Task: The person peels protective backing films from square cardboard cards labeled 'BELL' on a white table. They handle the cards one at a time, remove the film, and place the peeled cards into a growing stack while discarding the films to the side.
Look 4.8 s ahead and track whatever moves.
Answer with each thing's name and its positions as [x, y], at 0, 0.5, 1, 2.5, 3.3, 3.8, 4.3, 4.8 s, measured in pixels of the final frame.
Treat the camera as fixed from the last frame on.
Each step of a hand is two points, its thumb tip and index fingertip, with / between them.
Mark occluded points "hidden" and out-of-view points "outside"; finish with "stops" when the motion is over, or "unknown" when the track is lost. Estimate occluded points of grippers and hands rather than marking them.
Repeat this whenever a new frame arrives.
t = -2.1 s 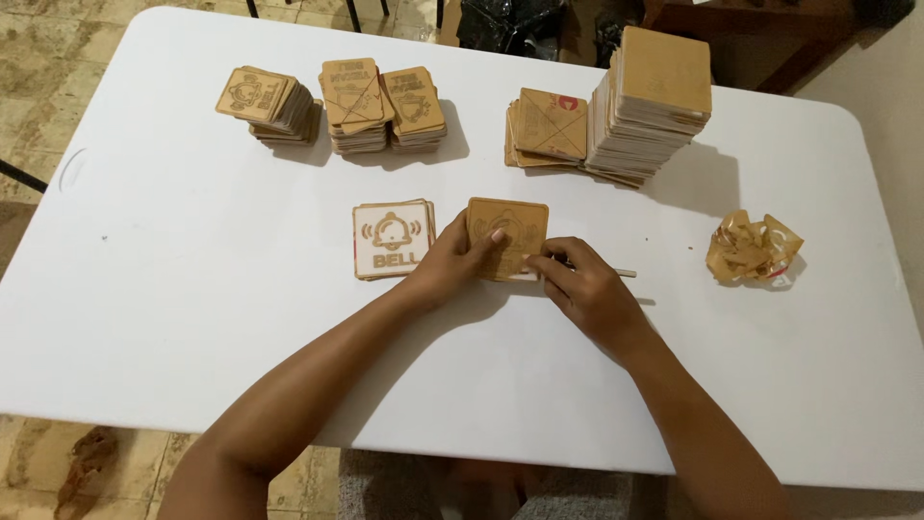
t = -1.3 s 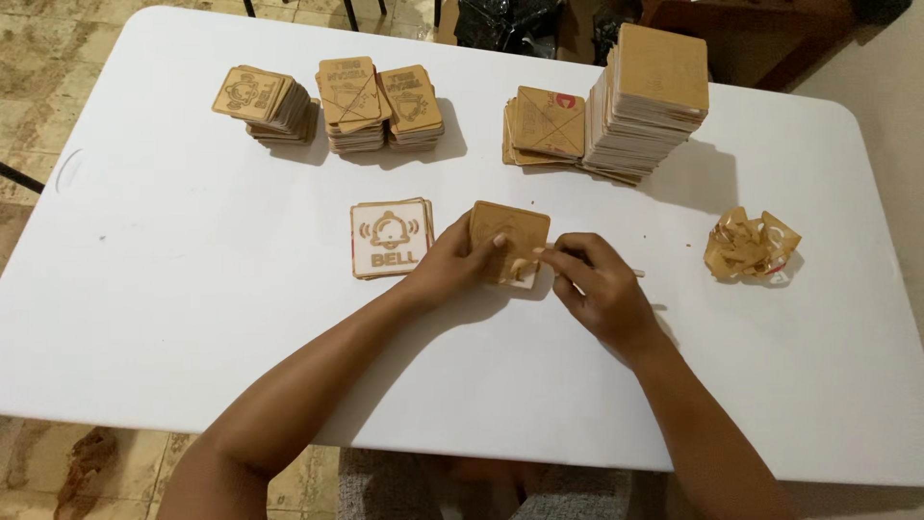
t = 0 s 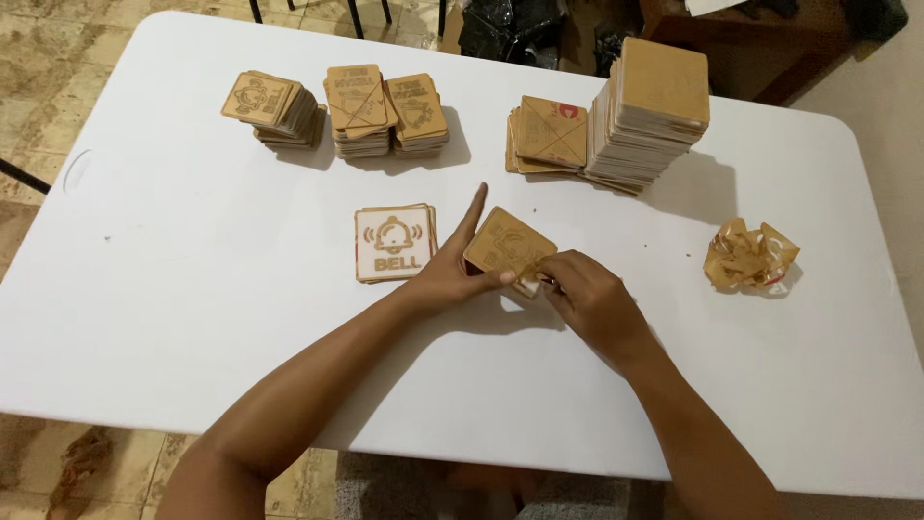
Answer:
square BELL card: [511, 251] [517, 245] [517, 247] [511, 229] [515, 239] stops
brown protective film: [511, 247] [517, 240] [517, 241] [511, 225] [515, 233] stops
small metal picking tool: [553, 285] [557, 277] [562, 274] [597, 269] [599, 268] [605, 266] [571, 275] [558, 285]
left hand: [512, 280]/[484, 187] [517, 283]/[511, 196] [518, 289]/[516, 204] [512, 266]/[498, 185] [512, 279]/[508, 200] [508, 274]/[506, 200] [502, 275]/[507, 203] [519, 291]/[501, 195]
right hand: [546, 282]/[538, 273] [545, 272]/[540, 271] [548, 268]/[544, 267] [563, 260]/[546, 252] [566, 263]/[546, 259] [551, 271]/[554, 245] [543, 275]/[541, 267] [542, 273]/[542, 272]

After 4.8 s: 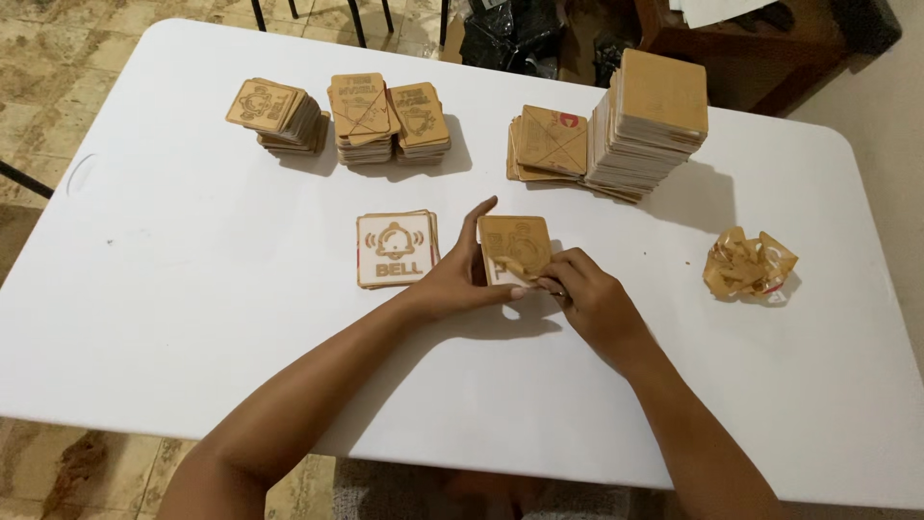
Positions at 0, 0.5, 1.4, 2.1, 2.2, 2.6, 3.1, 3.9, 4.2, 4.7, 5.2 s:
square BELL card: [517, 253] [520, 256] [516, 256] [525, 277] [526, 277] [526, 277] [527, 270] [530, 283] [529, 294] [529, 302] [513, 271]
brown protective film: [517, 247] [521, 250] [522, 251] [528, 266] [529, 267] [529, 265] [530, 257] [533, 271] [534, 278] [534, 283] [520, 258]
small metal picking tool: [559, 292] [560, 292] hidden hidden hidden hidden hidden hidden hidden hidden [579, 286]
left hand: [521, 298]/[503, 203] [514, 301]/[513, 218] [499, 266]/[497, 208] [509, 289]/[521, 235] [509, 292]/[523, 241] [508, 290]/[523, 239] [512, 281]/[521, 230] [509, 294]/[531, 237] [509, 301]/[539, 245] [505, 312]/[545, 257] [499, 267]/[520, 227]
right hand: [543, 280]/[543, 279] [543, 286]/[537, 280] [542, 287]/[537, 283] [538, 303]/[535, 299] [540, 304]/[534, 300] [539, 296]/[543, 294] [558, 269]/[557, 274] [565, 264]/[564, 267] [563, 268]/[562, 271] [562, 265]/[562, 272] [544, 287]/[551, 264]

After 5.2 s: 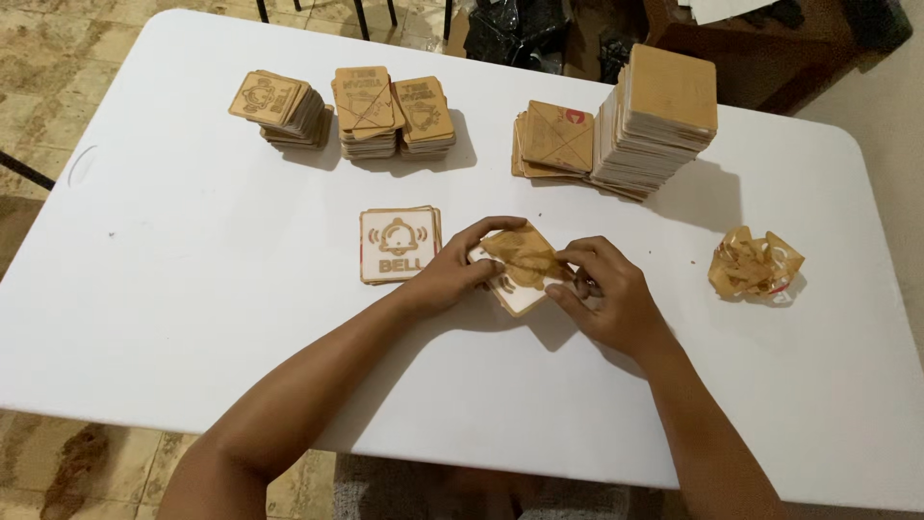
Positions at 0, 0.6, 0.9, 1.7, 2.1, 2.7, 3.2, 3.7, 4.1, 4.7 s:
brown protective film: [525, 254] [521, 250] [527, 247] [528, 247] [533, 249] [544, 252] [548, 252] [544, 247] [542, 247] [549, 244]
small metal picking tool: [585, 283] [576, 293] [579, 290] [581, 291] [587, 284] [600, 272] [605, 272] [616, 270] [597, 283] [597, 283]
left hand: [504, 263]/[525, 223] [516, 279]/[514, 211] [518, 256]/[504, 197] [502, 269]/[506, 201] [509, 274]/[510, 207] [510, 280]/[516, 210] [513, 288]/[516, 216] [512, 281]/[503, 224] [513, 281]/[505, 221] [515, 249]/[518, 229]
right hand: [549, 285]/[556, 261] [558, 273]/[552, 271] [564, 267]/[560, 266] [560, 271]/[558, 270] [570, 263]/[566, 266] [587, 249]/[582, 253] [591, 245]/[587, 247] [589, 248]/[589, 242] [562, 269]/[566, 267] [575, 265]/[576, 265]

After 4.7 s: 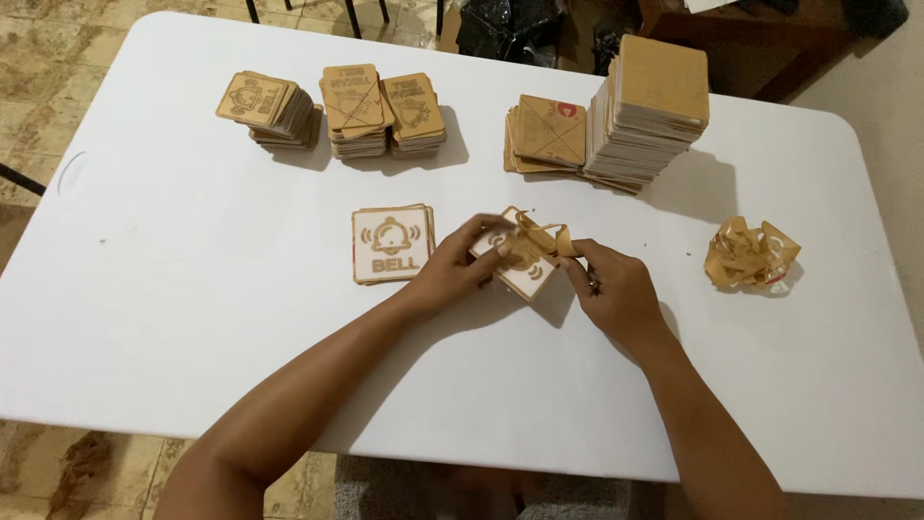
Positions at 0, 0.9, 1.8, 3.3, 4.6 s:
square BELL card: [520, 254] [519, 261] [522, 271] [522, 273] [523, 255]
brown protective film: [543, 240] [552, 242] [555, 249] [543, 234] [556, 217]
small metal picking tool: [592, 279] [600, 272] [609, 266] [593, 277] [599, 278]
left hand: [508, 246]/[511, 225] [508, 275]/[510, 223] [504, 286]/[521, 234] [505, 271]/[515, 233] [507, 256]/[506, 215]
right hand: [569, 261]/[570, 260] [578, 242]/[575, 244] [587, 239]/[583, 242] [573, 249]/[574, 254] [578, 251]/[578, 252]

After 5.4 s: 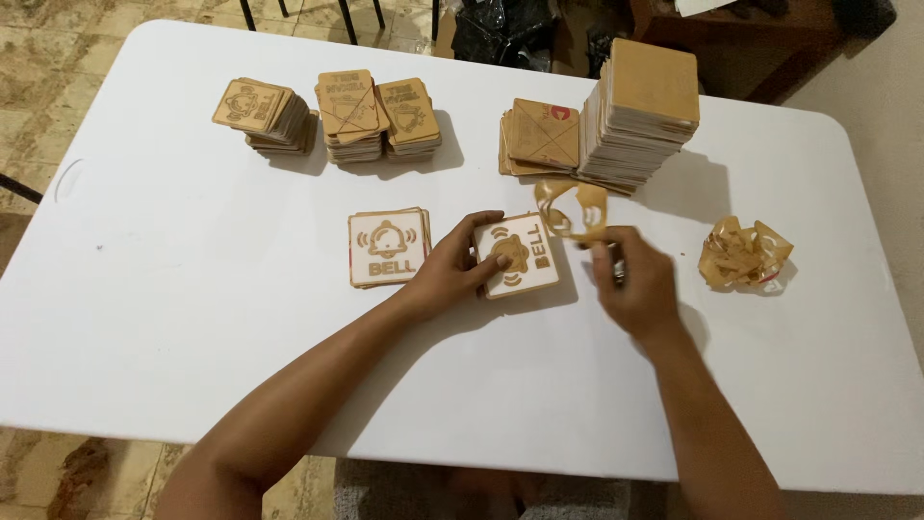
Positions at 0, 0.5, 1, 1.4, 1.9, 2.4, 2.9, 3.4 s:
square BELL card: [515, 256] [519, 259] [517, 275] [518, 272] [510, 259] stops
brown protective film: [572, 211] [728, 217] [719, 226] stops
small metal picking tool: [618, 267] [773, 245] [791, 249] [630, 249] [582, 256] [539, 263] stops
left hand: [500, 259]/[500, 218] [510, 263]/[504, 221] [502, 252]/[517, 245] [514, 272]/[524, 244] [507, 262]/[511, 246] [501, 260]/[507, 240] stops
right hand: [596, 243]/[596, 241] [756, 239]/[757, 229] [741, 221]/[771, 209] [633, 245]/[620, 215] [584, 256]/[566, 240] [547, 274]/[538, 266] stops

